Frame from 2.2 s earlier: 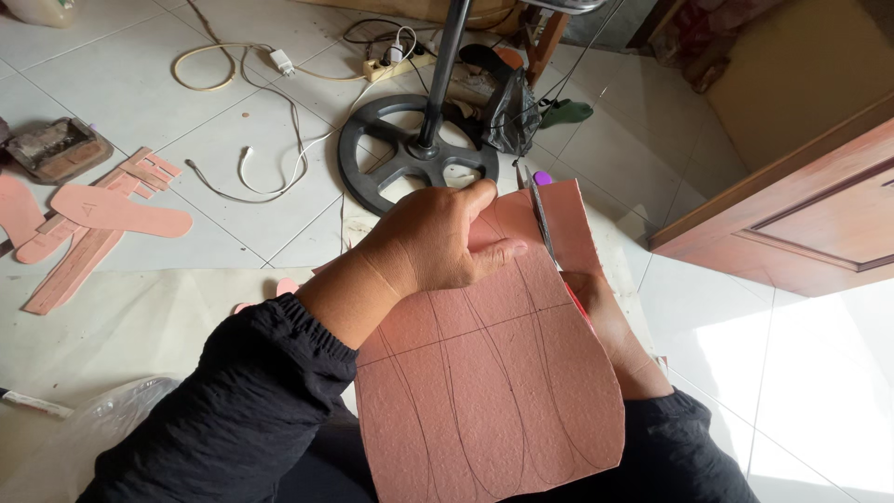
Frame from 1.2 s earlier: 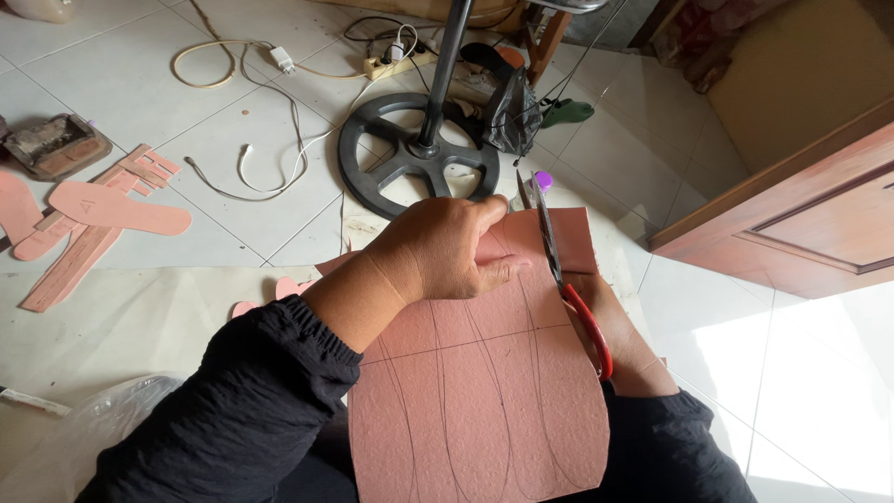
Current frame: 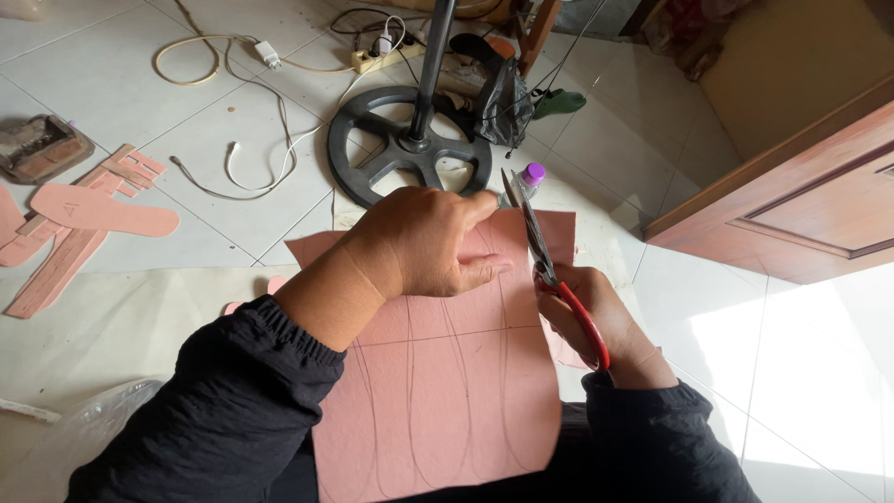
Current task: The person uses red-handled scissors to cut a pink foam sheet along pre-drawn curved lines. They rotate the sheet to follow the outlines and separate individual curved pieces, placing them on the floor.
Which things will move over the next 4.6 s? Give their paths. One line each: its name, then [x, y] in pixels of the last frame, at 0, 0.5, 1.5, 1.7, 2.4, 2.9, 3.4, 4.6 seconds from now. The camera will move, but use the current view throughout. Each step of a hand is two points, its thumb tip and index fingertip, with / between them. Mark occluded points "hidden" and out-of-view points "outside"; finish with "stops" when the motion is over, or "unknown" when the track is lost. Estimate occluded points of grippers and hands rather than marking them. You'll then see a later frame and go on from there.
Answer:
red-handled scissors: [550, 277] [561, 280] [559, 258] [557, 254] [607, 214] [598, 219] [557, 211] [490, 264]
pink foam sheet with drawn outlines: [433, 348] [429, 360] [414, 286] [419, 253] [491, 158] [456, 190] [481, 86] [365, 47]
left hand: [504, 268]/[483, 216] [508, 287]/[493, 236] [436, 166]/[400, 167] [406, 132]/[377, 127] [393, 194]/[405, 164] [317, 98]/[345, 96] [476, 197]/[486, 191] [442, 186]/[449, 180]
right hand: [547, 300]/[548, 310] [546, 303]/[555, 311] [540, 271]/[526, 289] [529, 273]/[527, 284] [573, 207]/[558, 207] [567, 229]/[561, 232] [519, 213]/[506, 212] [460, 289]/[458, 294]

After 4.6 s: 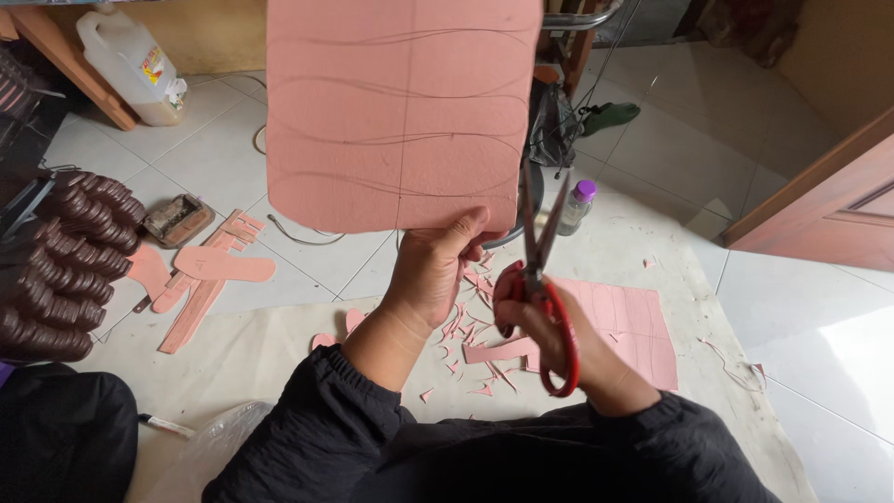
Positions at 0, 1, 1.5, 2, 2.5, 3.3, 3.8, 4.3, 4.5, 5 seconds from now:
red-handled scissors: [535, 282] [524, 265] [523, 262] [545, 268] [556, 276] [559, 273] [561, 281] stops
pink foam sheet with drawn outlines: [401, 105] [320, 165] [337, 181] [406, 113] [471, 121] [461, 120] [467, 122] [485, 112] [487, 104] [533, 103]
left hand: [479, 213]/[487, 207] [489, 234]/[507, 247] [487, 236]/[508, 240] [475, 217]/[492, 207] [510, 227]/[521, 237] [518, 231]/[531, 238] [509, 235]/[525, 228] [510, 239]/[529, 238] [509, 230]/[522, 225] [513, 240]/[514, 236]
right hand: [507, 309]/[506, 313] [508, 267]/[485, 284] [510, 261]/[494, 297] [526, 280]/[522, 303] [531, 300]/[531, 309] [538, 277]/[543, 311] [537, 284]/[555, 321] [537, 292]/[556, 325] [536, 288]/[551, 319] [530, 290]/[540, 309]

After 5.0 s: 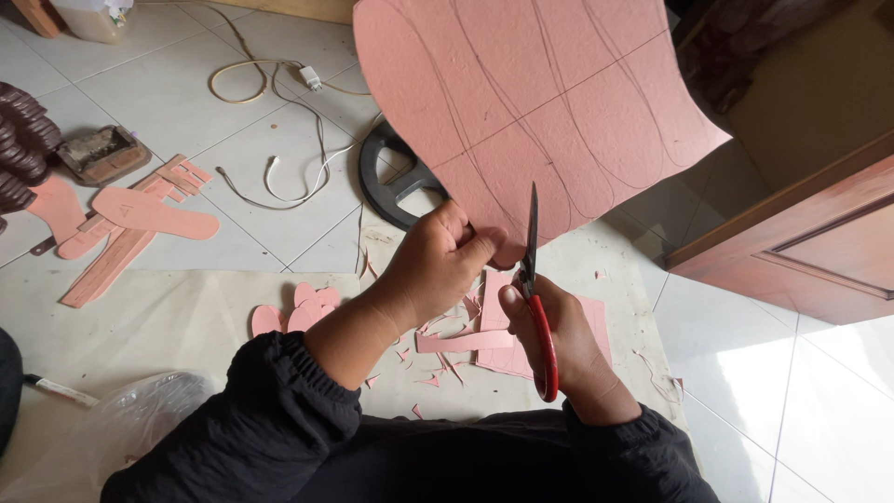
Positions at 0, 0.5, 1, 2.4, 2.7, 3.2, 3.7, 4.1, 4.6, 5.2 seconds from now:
red-handled scissors: [529, 284] [535, 285] [545, 289] [536, 298] [534, 296] [531, 295] [529, 301] [526, 301] [520, 304] [530, 300]
pink foam sheet with drawn outlines: [538, 101] [545, 107] [558, 112] [571, 131] [562, 127] [537, 128] [573, 146] [575, 159] [573, 166] [565, 151]
left hand: [496, 235]/[496, 231] [506, 236]/[503, 235] [511, 238]/[511, 233] [503, 254]/[496, 251] [505, 252]/[496, 254] [476, 203]/[484, 205] [496, 228]/[489, 237] [492, 230]/[478, 245] [488, 227]/[470, 237] [492, 226]/[491, 229]
right hand: [505, 287]/[507, 307] [511, 286]/[517, 320] [522, 291]/[535, 328] [512, 301]/[540, 350] [510, 298]/[535, 348] [507, 302]/[532, 341] [511, 305]/[520, 355] [510, 307]/[520, 346] [503, 339]/[503, 342] [509, 317]/[508, 334]

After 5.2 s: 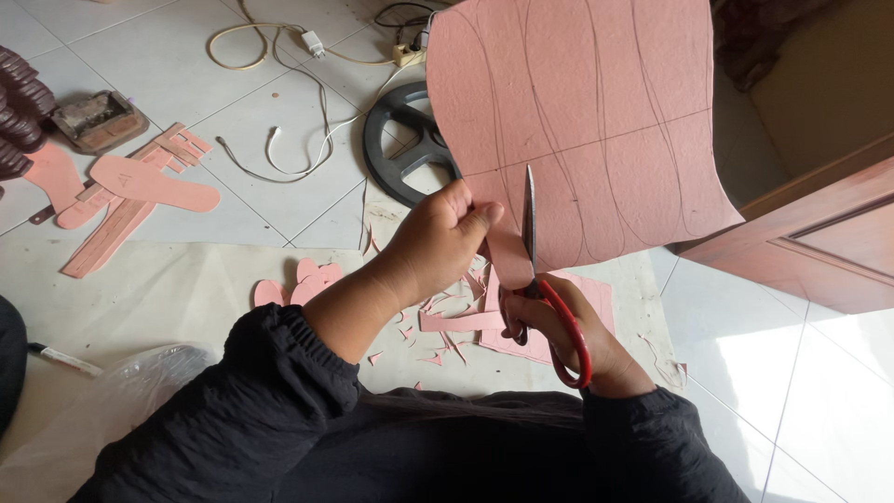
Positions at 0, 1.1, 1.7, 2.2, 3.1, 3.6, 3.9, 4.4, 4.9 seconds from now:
red-handled scissors: [535, 284] [541, 279] [538, 285] [549, 298] [565, 305] [571, 312] [570, 309] [567, 304] [535, 296]
pink foam sheet with drawn outlines: [580, 129] [580, 119] [564, 125] [578, 139] [586, 132] [607, 142] [593, 139] [589, 138] [508, 108]
left hand: [499, 206]/[497, 209] [505, 208]/[498, 211] [496, 205]/[501, 204] [497, 210]/[495, 202] [507, 205]/[506, 199] [520, 214]/[517, 210] [515, 213]/[513, 209] [512, 207]/[514, 209] [435, 155]/[439, 157]
right hand: [513, 301]/[511, 318] [522, 299]/[524, 316] [515, 299]/[522, 321] [515, 307]/[518, 319] [521, 306]/[525, 292] [522, 299]/[524, 292] [524, 303]/[530, 285] [521, 305]/[528, 290] [517, 318]/[527, 342]

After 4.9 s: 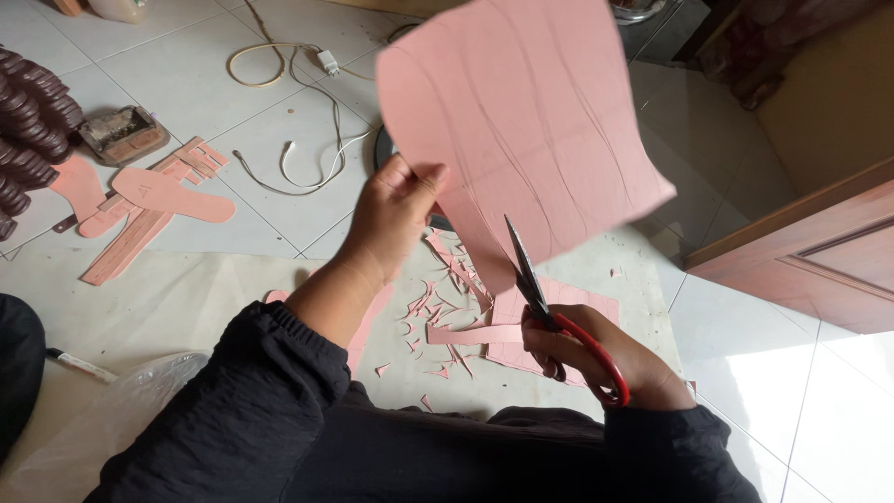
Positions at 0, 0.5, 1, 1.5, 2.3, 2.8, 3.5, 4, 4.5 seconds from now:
red-handled scissors: [542, 310] [548, 312] [537, 309] [522, 303] [525, 295] [534, 295] [526, 276] [524, 274] [540, 287]
pink foam sheet with drawn outlines: [517, 126] [552, 181] [559, 187] [545, 181] [556, 177] [579, 181] [571, 176] [560, 167] [585, 189]
left hand: [445, 171]/[448, 172] [486, 207]/[490, 208] [482, 221]/[491, 227] [476, 235]/[478, 241] [485, 240]/[494, 241] [494, 245]/[504, 242] [493, 240]/[501, 238] [477, 211]/[484, 214] [499, 223]/[496, 221]
right hand: [524, 332]/[533, 356] [541, 333]/[528, 366] [532, 334]/[517, 321] [504, 328]/[500, 335] [501, 321]/[496, 337] [514, 329]/[518, 342] [514, 323]/[526, 345] [519, 326]/[526, 336] [522, 327]/[529, 343]

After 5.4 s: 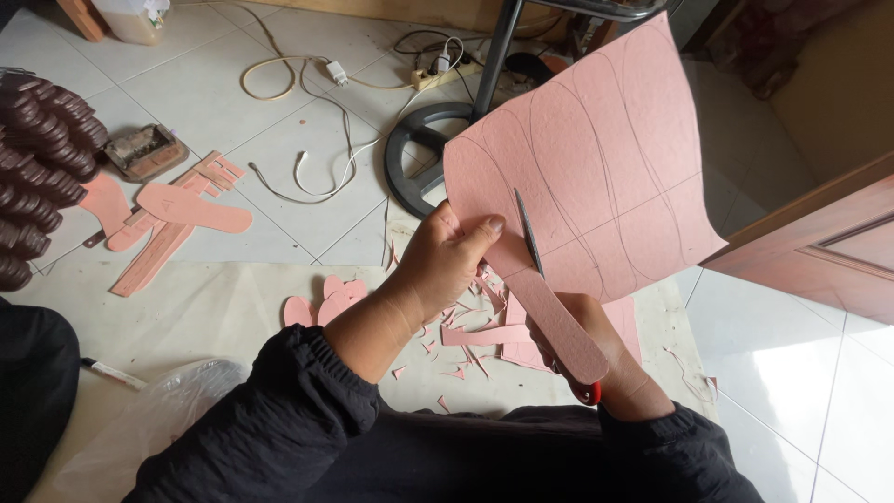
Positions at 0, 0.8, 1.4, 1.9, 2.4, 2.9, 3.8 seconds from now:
red-handled scissors: [539, 268] [542, 270] [538, 257] [560, 284] [561, 283] [540, 242] [562, 250]
pink foam sheet with drawn outlines: [584, 179] [591, 177] [582, 172] [617, 182] [618, 181] [589, 172] [619, 167]
left hand: [498, 221]/[495, 221] [502, 222]/[500, 225] [503, 220]/[504, 225] [521, 242]/[518, 245] [522, 239]/[518, 246] [500, 195]/[500, 194] [520, 191]/[519, 186]
right hand: [527, 323]/[538, 335] [530, 325]/[539, 335] [529, 307]/[532, 326] [539, 313]/[544, 326] [545, 316]/[551, 327] [531, 289]/[536, 305] [541, 281]/[545, 284]

